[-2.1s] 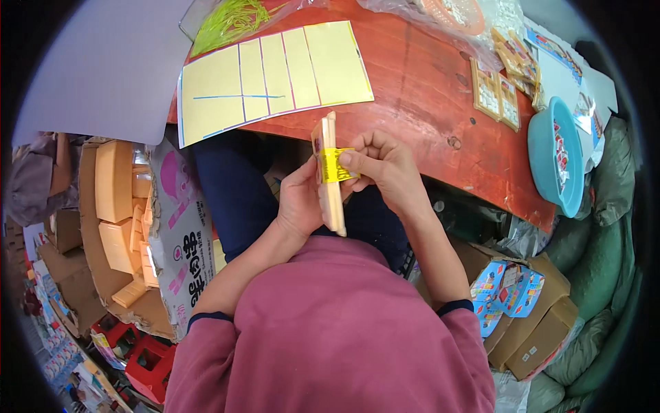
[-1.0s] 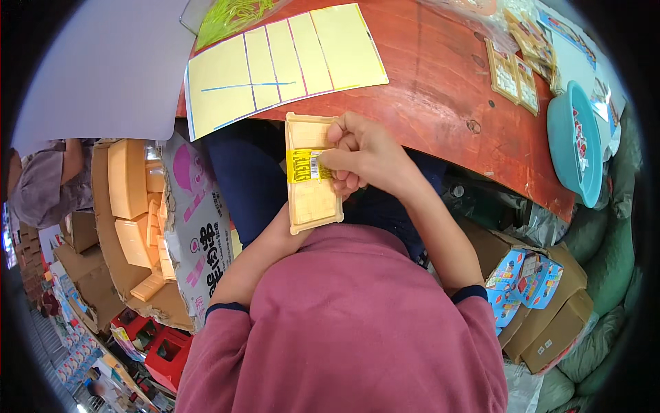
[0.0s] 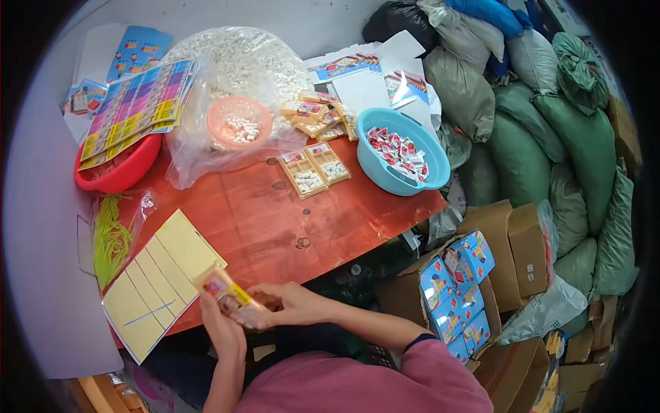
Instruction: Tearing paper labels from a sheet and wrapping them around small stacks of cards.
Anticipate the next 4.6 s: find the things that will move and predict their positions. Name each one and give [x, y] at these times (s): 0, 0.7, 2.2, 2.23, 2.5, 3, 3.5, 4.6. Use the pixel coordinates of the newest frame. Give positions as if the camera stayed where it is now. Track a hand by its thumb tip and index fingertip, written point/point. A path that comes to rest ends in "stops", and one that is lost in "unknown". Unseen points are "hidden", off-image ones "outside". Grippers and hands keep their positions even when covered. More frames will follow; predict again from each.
candy tray with yellow label: [233, 297] [310, 117] hidden hidden hidden hidden hidden hidden
empty yellow backing sheet: [161, 283] [161, 283] [174, 365] [179, 370] [217, 401] [202, 393] [201, 391] hidden
multicolored label sheet: [138, 108] [138, 108] [138, 108] [138, 108] [138, 108] [139, 108] [130, 95] [209, 288]
left hand: [197, 295]/[209, 279] [239, 272]/[244, 263] outside/[179, 412] outside/[185, 410] [213, 400]/[193, 394] [212, 392]/[206, 388] [213, 395]/[212, 394] [152, 336]/[150, 324]
right hand: [258, 316]/[248, 294] [311, 137]/[319, 137] [157, 254]/[156, 246] [151, 246]/[150, 238] [130, 166]/[133, 158] [132, 140]/[135, 135] [125, 100]/[131, 100] [270, 339]/[259, 338]

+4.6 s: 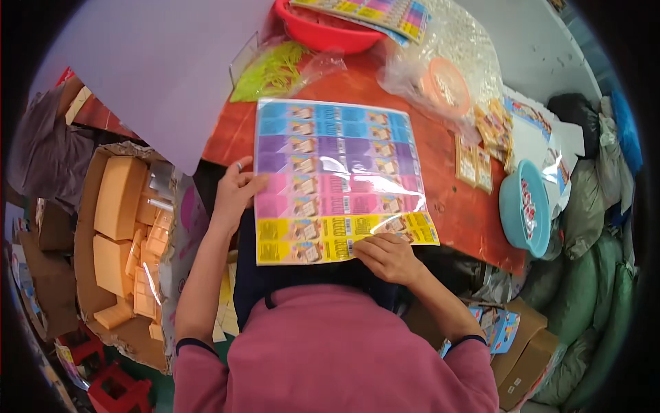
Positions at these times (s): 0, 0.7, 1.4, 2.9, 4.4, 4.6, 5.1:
multicolored label sheet: [340, 178] [331, 199] [402, 183] [391, 189] [370, 173] [307, 123] [325, 120]
blue label strip: hidden hidden hidden hidden [356, 209] [441, 242] [447, 253]
left hand: [256, 172]/[253, 163] [266, 214]/[252, 202] [268, 180]/[268, 179] [324, 143]/[316, 138] [300, 111]/[297, 114] [249, 79]/[246, 79] [475, 175]/[478, 150]
right hand: [364, 256]/[359, 248] [379, 247]/[390, 259] [452, 235]/[452, 220] [497, 201]/[494, 196] [411, 227]/[414, 228] [487, 242]/[488, 241] [485, 252]/[485, 253]

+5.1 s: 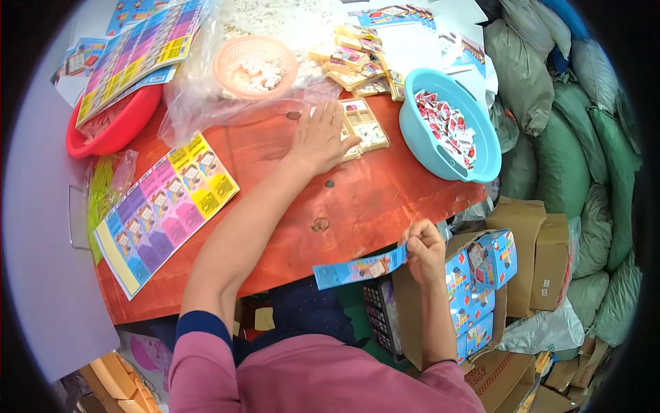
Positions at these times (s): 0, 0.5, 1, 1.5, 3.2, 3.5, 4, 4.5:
blue label strip: [361, 268] [370, 255] [349, 299] [297, 248] [261, 287] [259, 288] [255, 291] [255, 296]
tan tray of white candy: [341, 137] [313, 163] [292, 270] [292, 267] [258, 295] [258, 298] [254, 302] [252, 305]
left hand: [353, 141]/[340, 108] [352, 193]/[335, 151] [277, 270]/[269, 238] [271, 260]/[267, 247] [244, 302]/[242, 292] [245, 303]/[245, 295] [236, 307]/[236, 303] [236, 307]/[242, 297]
right hand: [410, 239]/[414, 233] [419, 236]/[420, 232] [380, 239]/[382, 234] [330, 229]/[342, 215] [264, 261]/[270, 249] [264, 262]/[270, 249] [263, 262]/[270, 249] [262, 263]/[271, 254]

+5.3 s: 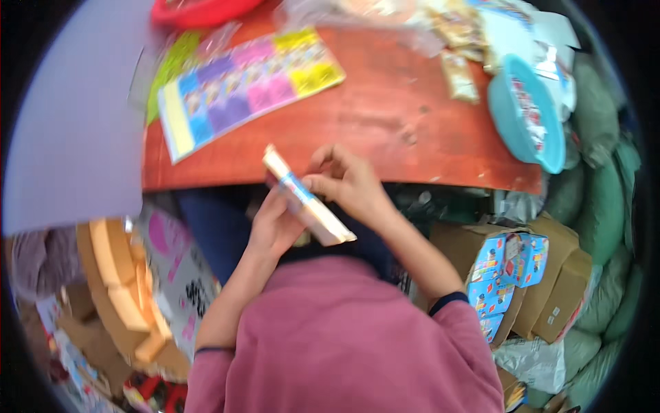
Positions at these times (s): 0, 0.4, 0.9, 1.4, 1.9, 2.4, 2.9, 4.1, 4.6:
multicolored label sheet: [245, 90] [245, 90] [245, 90] [245, 90] [262, 100] [269, 103] [265, 103] [260, 98] [260, 98]
blue label strip: [297, 188] [376, 97] hidden hidden hidden hidden hidden hidden hidden
tan tray of white candy: [306, 198] [381, 110] [462, 32] hidden hidden hidden hidden hidden hidden
tan tray of white candy: [460, 76] [460, 76] [460, 76] [413, 103] [386, 117] [386, 117] [386, 117] [386, 117] [323, 171]
purple label strip: hidden hidden hidden [202, 96] [202, 96] [208, 110] [191, 118] [402, 107] [321, 160]
left hand: [276, 196]/[294, 178] [328, 149]/[320, 127] [337, 157]/[340, 144] [299, 108]/[296, 95] [224, 83]/[216, 68] [207, 99]/[200, 91] [204, 99]/[201, 92] [367, 121]/[361, 113] [298, 176]/[290, 170]
right hand: [309, 175]/[316, 166] [388, 113]/[381, 118] [457, 49]/[465, 48] [405, 120]/[421, 97] [266, 85]/[262, 71] [228, 83]/[213, 78] [233, 90]/[224, 87] [417, 107]/[432, 98] [348, 142]/[361, 126]

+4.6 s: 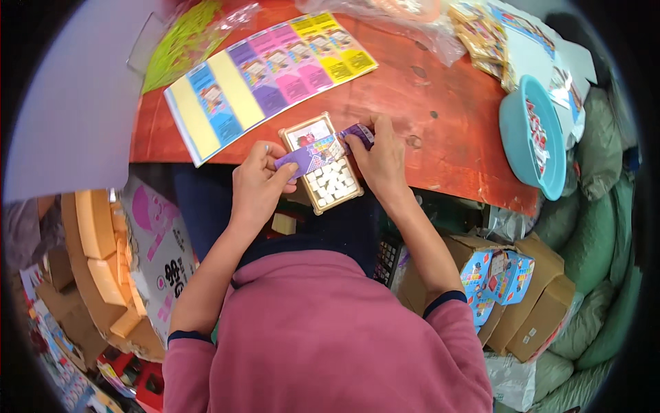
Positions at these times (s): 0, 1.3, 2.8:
tan tray of white candy: [321, 163] [299, 172] [296, 175]
purple label strip: [322, 153] [280, 173] [272, 178]
left hand: [293, 165]/[285, 157] [277, 173]/[279, 168] [272, 178]/[281, 164]
right hand: [350, 136]/[366, 121] [320, 137]/[334, 123] [314, 140]/[324, 133]

